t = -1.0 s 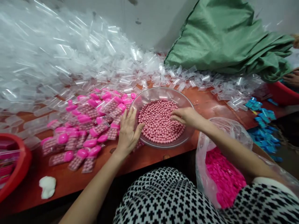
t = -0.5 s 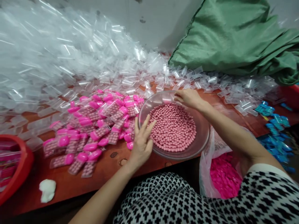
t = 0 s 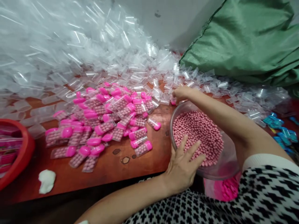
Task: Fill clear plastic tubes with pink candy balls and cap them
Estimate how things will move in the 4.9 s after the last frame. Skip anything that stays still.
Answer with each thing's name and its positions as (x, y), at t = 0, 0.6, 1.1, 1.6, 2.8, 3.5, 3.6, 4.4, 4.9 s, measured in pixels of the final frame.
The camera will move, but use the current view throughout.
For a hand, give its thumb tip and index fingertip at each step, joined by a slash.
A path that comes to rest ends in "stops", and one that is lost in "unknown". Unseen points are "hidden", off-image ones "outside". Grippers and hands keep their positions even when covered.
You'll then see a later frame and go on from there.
clear plastic tube: hidden hidden (181, 134) (191, 124) (198, 131) (243, 164) (242, 165) (196, 141) (197, 145)
pink plastic cap: hidden hidden hidden hidden hidden (255, 165) (242, 156) (200, 136) (201, 141)
left hand: (192, 163)/(203, 155) (173, 137)/(183, 135) (172, 130)/(178, 122) (190, 130)/(193, 123) (201, 134)/(200, 127) (247, 168)/(242, 159) (246, 169)/(239, 158) (201, 147)/(202, 141) (201, 151)/(201, 156)
right hand: (177, 104)/(174, 98) (194, 107)/(191, 105) (179, 141)/(179, 139) (192, 136)/(192, 123) (210, 159)/(210, 156) (270, 174)/(252, 164) (259, 165)/(242, 156) (207, 151)/(202, 143) (205, 153)/(206, 153)

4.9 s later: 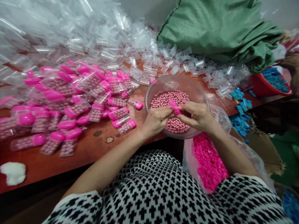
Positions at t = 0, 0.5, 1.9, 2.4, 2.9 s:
small tube with pink cap: (152, 80) (152, 80) (152, 77) (135, 69) hidden
left hand: (175, 115)/(175, 120) (177, 114)/(179, 115) (72, 78)/(67, 68) (99, 95)/(89, 82) (125, 118)/(114, 103)
right hand: (178, 115)/(180, 117) (178, 114)/(168, 101) (151, 83)/(154, 81) (134, 74)/(135, 67) (149, 126)/(146, 126)

